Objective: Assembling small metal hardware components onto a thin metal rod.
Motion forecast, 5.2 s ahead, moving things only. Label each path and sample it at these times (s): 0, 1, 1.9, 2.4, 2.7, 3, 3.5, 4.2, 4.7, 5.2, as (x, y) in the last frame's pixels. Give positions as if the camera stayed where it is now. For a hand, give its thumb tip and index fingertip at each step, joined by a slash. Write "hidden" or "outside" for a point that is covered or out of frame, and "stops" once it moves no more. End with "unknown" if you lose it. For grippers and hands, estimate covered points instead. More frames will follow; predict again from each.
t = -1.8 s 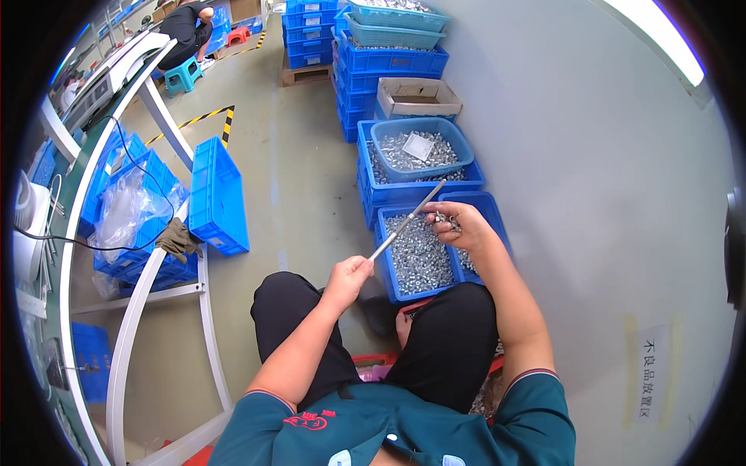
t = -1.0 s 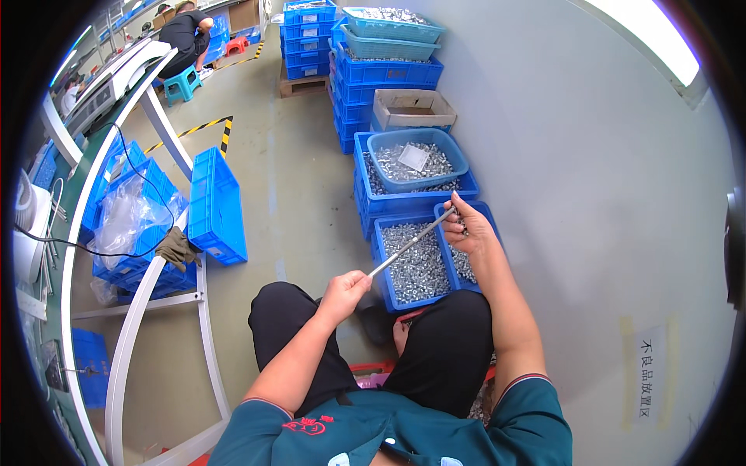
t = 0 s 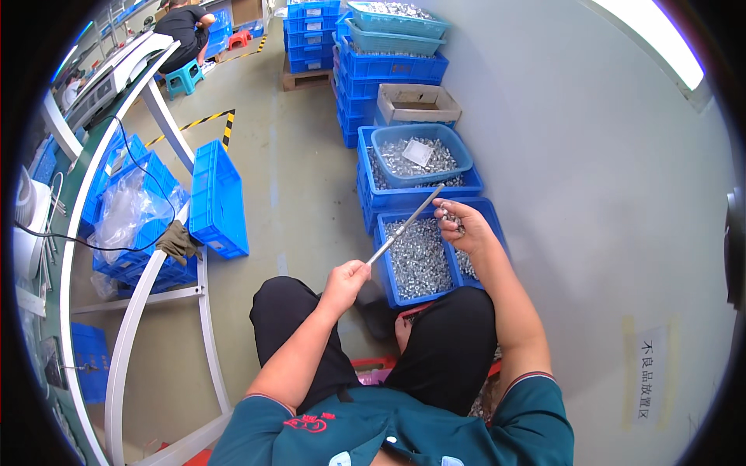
handful of small metal sleeves: (452, 220) (434, 232) (459, 215) (448, 223) (445, 230) (455, 219) (459, 214) (439, 235) (459, 217) (461, 217)
right hand: (445, 206)/(437, 206) (421, 216)/(411, 220) (458, 193)/(452, 199) (433, 208)/(434, 211) (435, 216)/(426, 216) (452, 200)/(445, 207) (462, 190)/(452, 198) (427, 223)/(420, 223) (455, 196)/(448, 200) (457, 194)/(446, 199)

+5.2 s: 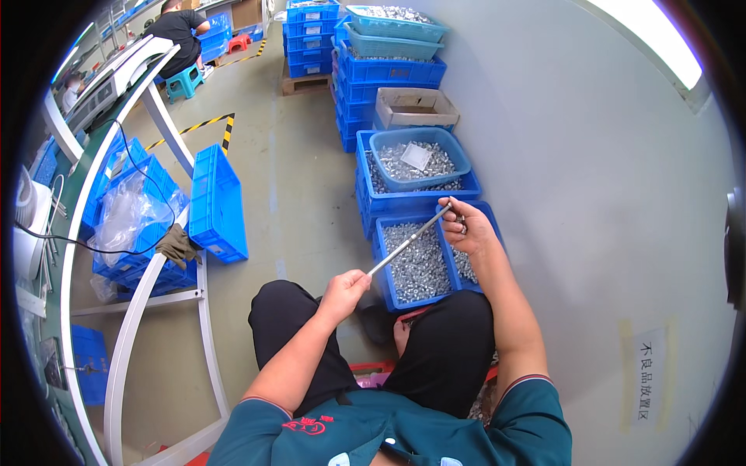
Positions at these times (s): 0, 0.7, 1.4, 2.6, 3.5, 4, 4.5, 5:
thin metal rod: (409, 240) (410, 239) (414, 237) (403, 230) (405, 235) (411, 205) (430, 196) (431, 200)
handful of small metal sleeves: (459, 220) (459, 218) (461, 222) (458, 216) (461, 215) (434, 234) (434, 254) (442, 252)
left hand: (368, 277)/(366, 287) (371, 275)/(369, 284) (374, 276)/(372, 292) (368, 271)/(365, 287) (368, 275)/(367, 289) (390, 256)/(392, 258) (418, 249)/(419, 248) (416, 254)/(415, 256)
right hand: (455, 198)/(444, 202) (458, 194)/(447, 199) (458, 194)/(448, 194) (458, 192)/(448, 195) (461, 192)/(457, 197) (429, 217)/(427, 223) (421, 240)/(422, 243) (429, 236)/(431, 239)

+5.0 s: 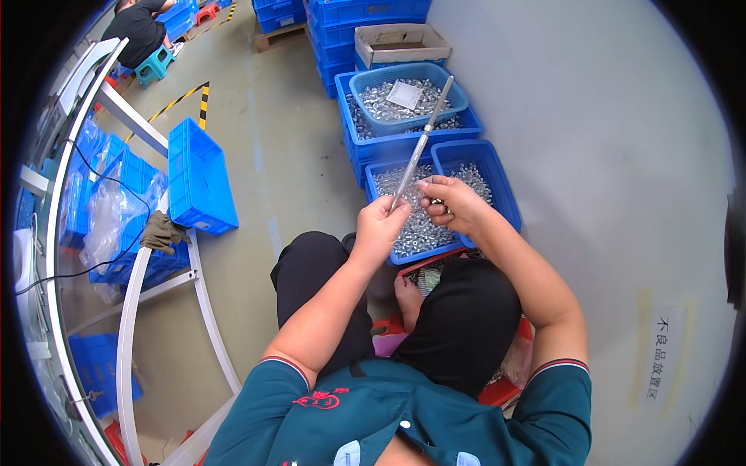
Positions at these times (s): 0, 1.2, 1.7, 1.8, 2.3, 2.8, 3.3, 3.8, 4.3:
thin metal rod: (421, 143) (592, 273) (595, 380) (604, 362) (486, 174) (423, 180) (403, 169) (400, 167) (411, 184)
handful of small metal sleeves: (438, 203) (591, 300) (583, 347) (582, 341) (547, 233) (486, 162) (434, 171) (454, 176) (470, 155)
left hand: (408, 207)/(406, 209) (533, 329)/(527, 327) (544, 393)/(542, 392) (552, 376)/(543, 381) (419, 230)/(421, 243) (371, 223)/(374, 233) (360, 219)/(365, 228) (359, 217)/(363, 227) (362, 227)/(363, 236)
right hand: (422, 185)/(424, 188) (600, 281)/(592, 281) (593, 335)/(584, 334) (590, 326)/(581, 325) (555, 207)/(542, 214) (491, 129)/(477, 141) (425, 151)/(421, 163) (442, 157)/(435, 161) (477, 131)/(463, 144)

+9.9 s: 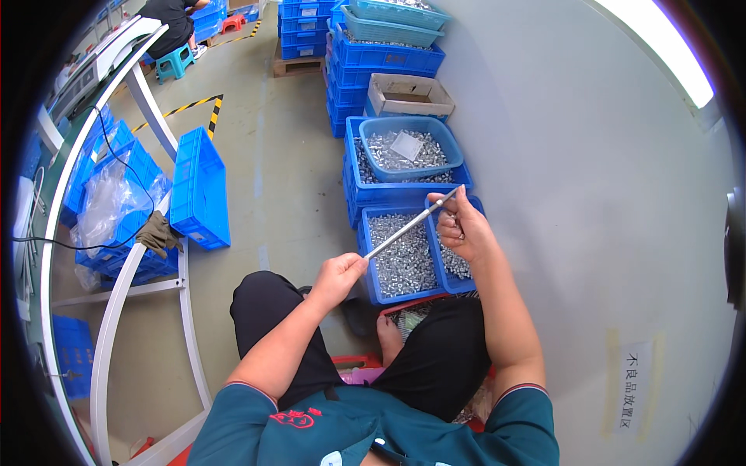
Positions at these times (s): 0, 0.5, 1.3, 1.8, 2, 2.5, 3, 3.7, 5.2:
right hand: (458, 189)/(436, 203) (442, 215)/(438, 222) (463, 199)/(453, 202) (451, 203)/(450, 206) (432, 216)/(425, 211) (467, 195)/(459, 201) (460, 196)/(456, 197) (460, 200)/(454, 203) (466, 197)/(459, 195)

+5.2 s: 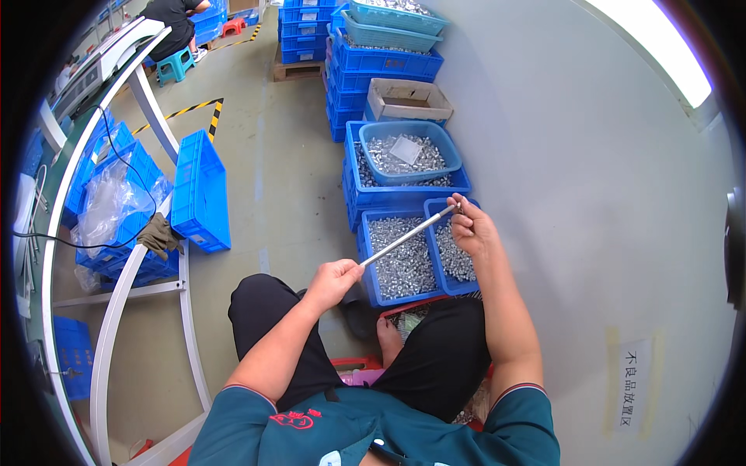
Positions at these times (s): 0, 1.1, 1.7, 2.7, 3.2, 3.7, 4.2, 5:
thin metal rod: (408, 235) (408, 234) (401, 227) (403, 235) (401, 233) (402, 230) (393, 224) (390, 221)
handful of small metal sleeves: (463, 217) (457, 212) (441, 220) (452, 217) (451, 217) (449, 214) (437, 219) (438, 227)
right hand: (462, 199)/(456, 198) (461, 198)/(453, 193) (438, 199)/(430, 205) (455, 189)/(446, 202) (452, 191)/(443, 199) (451, 192)/(443, 196) (435, 201)/(426, 198) (435, 215)/(429, 211)

